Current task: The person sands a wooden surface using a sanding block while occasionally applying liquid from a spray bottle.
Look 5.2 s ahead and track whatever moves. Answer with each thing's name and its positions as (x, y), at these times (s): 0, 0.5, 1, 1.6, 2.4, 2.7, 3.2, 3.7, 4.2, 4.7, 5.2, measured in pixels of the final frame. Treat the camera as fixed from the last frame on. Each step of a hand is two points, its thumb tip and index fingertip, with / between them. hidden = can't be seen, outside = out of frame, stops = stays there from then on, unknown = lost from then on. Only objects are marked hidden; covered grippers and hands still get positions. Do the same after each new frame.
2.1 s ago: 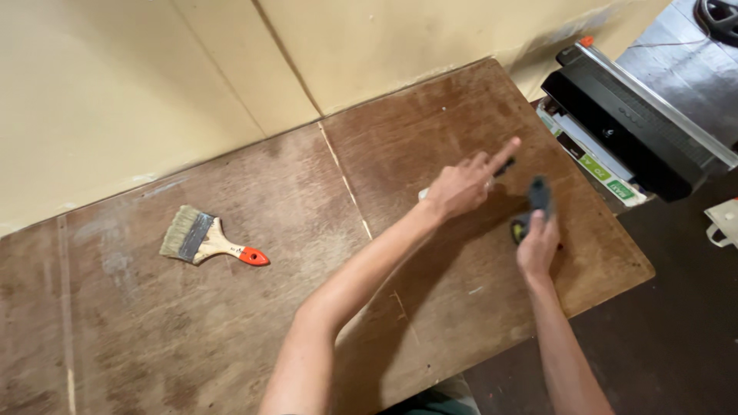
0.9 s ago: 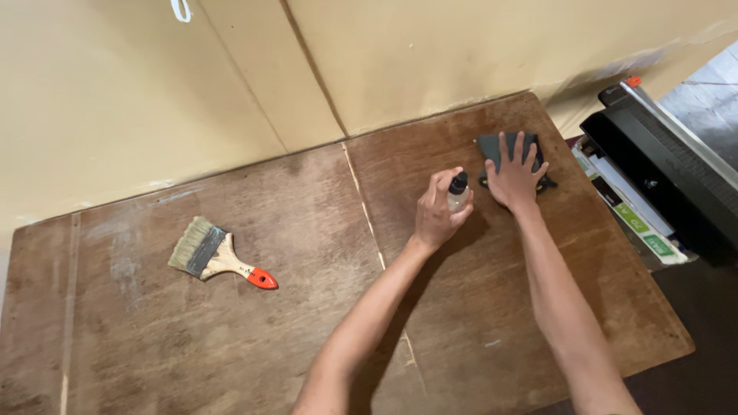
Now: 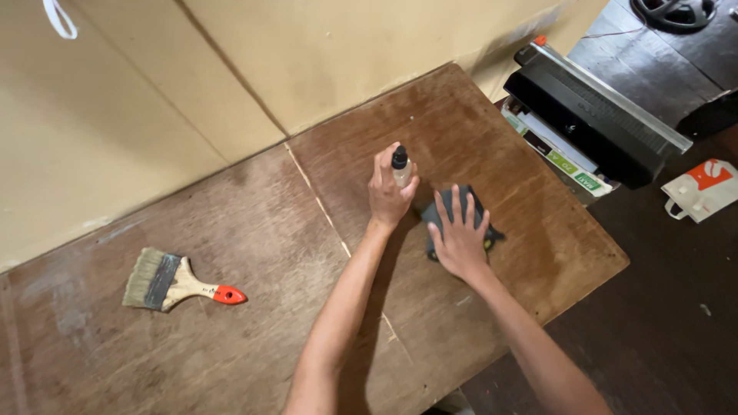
small clear spray bottle with black nozzle: (400, 171) (400, 170) (400, 169) (401, 168) (399, 168) (400, 169) (399, 168) (403, 165) (478, 212) (492, 221) (493, 220)
folded gray and yellow cloth pad: (459, 221) (424, 133) (421, 121) (503, 276) (487, 160) (483, 132) (479, 123) (496, 216) (581, 292) (599, 197) (579, 188)
left hand: (415, 167)/(394, 143) (414, 168)/(390, 144) (415, 166)/(390, 146) (416, 166)/(395, 146) (414, 165)/(392, 146) (415, 165)/(392, 146) (413, 165)/(391, 147) (417, 162)/(395, 143) (506, 214)/(539, 185) (525, 224)/(555, 202) (525, 223)/(558, 203)
right hand: (431, 227)/(439, 193) (399, 137)/(406, 108) (400, 129)/(406, 104) (475, 283)/(488, 248) (462, 157)/(478, 133) (461, 128)/(475, 105) (459, 122)/(472, 100) (471, 222)/(485, 190) (598, 295)/(598, 276) (619, 193)/(609, 182) (597, 183)/(583, 177)

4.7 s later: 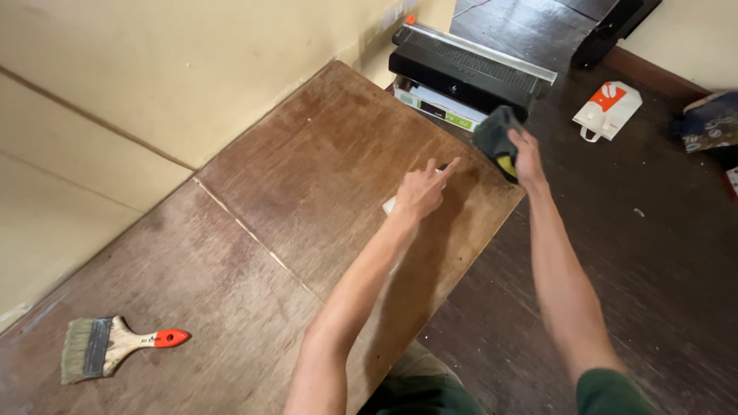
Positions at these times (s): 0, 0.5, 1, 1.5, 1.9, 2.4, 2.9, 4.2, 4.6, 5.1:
small clear spray bottle with black nozzle: (412, 190) (413, 189) (417, 187) (438, 164) (397, 162) (394, 163) (397, 169) stops
folded gray and yellow cloth pad: (498, 139) (480, 137) (482, 140) (487, 169) (455, 206) (440, 137) (461, 226) (453, 222) (451, 214) (421, 129)
left hand: (440, 184)/(457, 156) (441, 183)/(461, 156) (451, 184)/(471, 155) (444, 173)/(443, 121) (409, 162)/(387, 130) (409, 162)/(385, 138) (410, 166)/(388, 143) (413, 171)/(393, 146) stops
right hand: (512, 131)/(503, 123) (493, 128)/(481, 126) (495, 134)/(482, 133) (497, 162)/(486, 167) (429, 210)/(432, 181) (429, 135)/(431, 115) (443, 243)/(445, 216) (427, 237)/(422, 211) (422, 225)/(422, 195) (397, 139)/(398, 113)

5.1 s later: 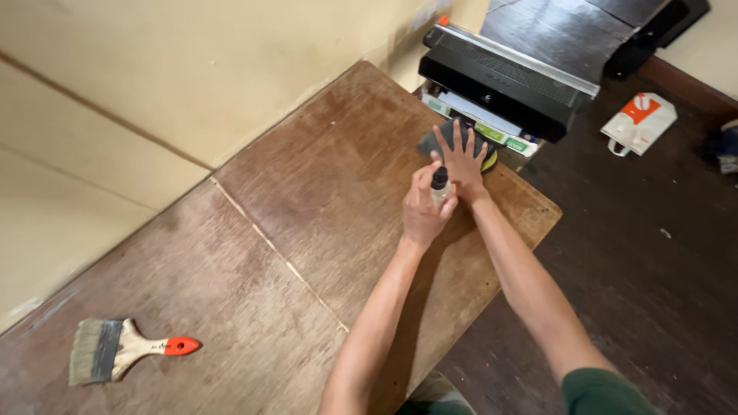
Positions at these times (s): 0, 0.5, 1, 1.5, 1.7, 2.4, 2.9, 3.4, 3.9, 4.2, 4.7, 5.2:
small clear spray bottle with black nozzle: (439, 190) (443, 185) (348, 201) (320, 208) (317, 206) (333, 212) stops
folded gray and yellow cloth pad: (458, 145) (452, 144) (429, 236) (383, 194) (365, 169) (334, 127) (367, 177) (405, 240) (379, 186) (362, 157) (337, 123) (351, 148)
left hand: (454, 192)/(434, 166) (459, 188)/(438, 159) (362, 192)/(329, 175) (335, 198)/(300, 184) (334, 197)/(298, 185) (346, 204)/(314, 191) (351, 210)/(315, 190) stops
right hand: (432, 154)/(435, 127) (430, 160)/(426, 135) (405, 263)/(395, 234) (354, 217)/(347, 186) (338, 187)/(333, 158) (311, 141)/(309, 119) (345, 207)/(336, 173) (379, 265)/(374, 231) (355, 211)/(346, 176) (337, 175)/(331, 147) (314, 138)/(310, 111) (330, 166)/(324, 140)

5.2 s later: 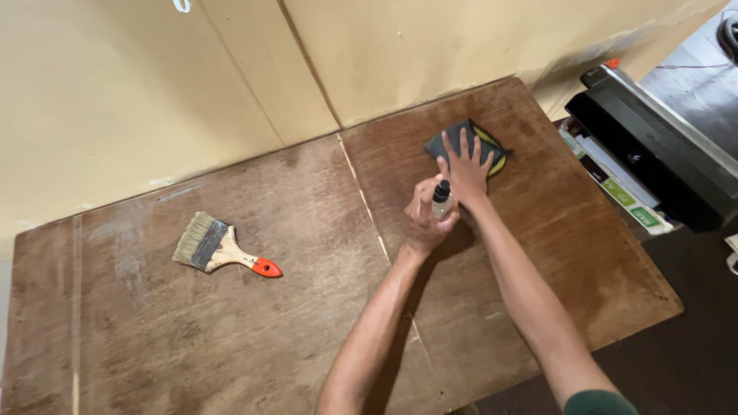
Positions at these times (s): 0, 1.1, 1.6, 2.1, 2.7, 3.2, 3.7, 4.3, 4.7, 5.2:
small clear spray bottle with black nozzle: (442, 202) (442, 202) (440, 202) (441, 202) (393, 187) (349, 202) (340, 180) (336, 165) (346, 164) (311, 192)
folded gray and yellow cloth pad: (467, 150) (506, 190) (511, 140) (508, 147) (495, 228) (495, 230) (493, 232) (493, 231) (447, 229) (421, 237)
left hand: (455, 204)/(437, 178) (455, 202)/(437, 176) (454, 202)/(435, 176) (455, 201)/(437, 177) (399, 200)/(398, 150) (370, 199)/(383, 164) (359, 170)/(369, 138) (357, 156)/(365, 117) (358, 169)/(344, 120) (329, 189)/(298, 161)
right hand: (440, 159)/(444, 133) (476, 192)/(486, 164) (477, 137)/(497, 110) (480, 146)/(494, 121) (464, 237)/(470, 206) (463, 239)/(470, 208) (462, 240)/(468, 209) (463, 240)/(468, 208) (424, 233)/(426, 206) (398, 254)/(395, 219)

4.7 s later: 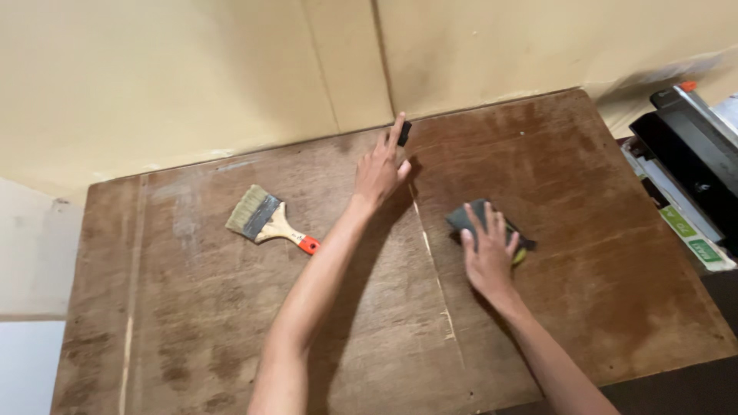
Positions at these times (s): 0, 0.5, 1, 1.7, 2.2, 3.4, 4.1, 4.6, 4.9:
small clear spray bottle with black nozzle: (394, 156) (361, 178) stops
folded gray and yellow cloth pad: (487, 232) (460, 236) (429, 161) (430, 177) (440, 215) (432, 184) (457, 224) (448, 142) (450, 147)
left hand: (405, 162)/(400, 112) (377, 177)/(353, 146) (380, 174)/(353, 150) (381, 177)/(355, 157) stops
right hand: (463, 233)/(468, 206) (435, 250)/(436, 215) (403, 161)/(409, 133) (406, 187)/(412, 156) (415, 223)/(420, 193) (408, 195)/(414, 167) (431, 230)/(439, 200) (423, 143)/(433, 119) (425, 152)/(436, 126)

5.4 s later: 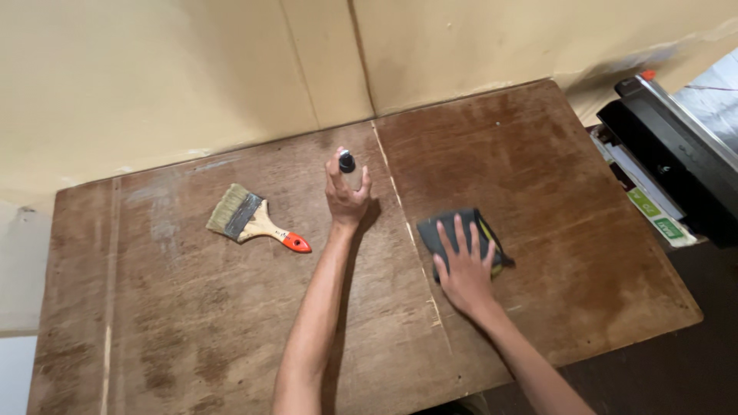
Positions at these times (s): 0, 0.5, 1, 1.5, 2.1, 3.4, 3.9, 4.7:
small clear spray bottle with black nozzle: (349, 172) (350, 173) (348, 172) (346, 173) (347, 172) (351, 170) (348, 168) (374, 167)
folded gray and yellow cloth pad: (462, 244) (463, 216) (451, 135) (449, 151) (471, 287) (408, 135) (465, 250) (493, 201)
left hand: (364, 169)/(338, 151) (366, 169)/(339, 151) (363, 169)/(334, 151) (362, 169)/(333, 152) (364, 169)/(335, 152) (367, 166)/(339, 149) (364, 165)/(337, 146) (388, 164)/(363, 141)
right hand: (436, 259)/(441, 225) (436, 224)/(443, 191) (424, 136)/(435, 110) (424, 159)/(434, 131) (442, 303)/(449, 264) (383, 144)/(392, 117) (439, 271)/(444, 233) (465, 206)/(477, 176)

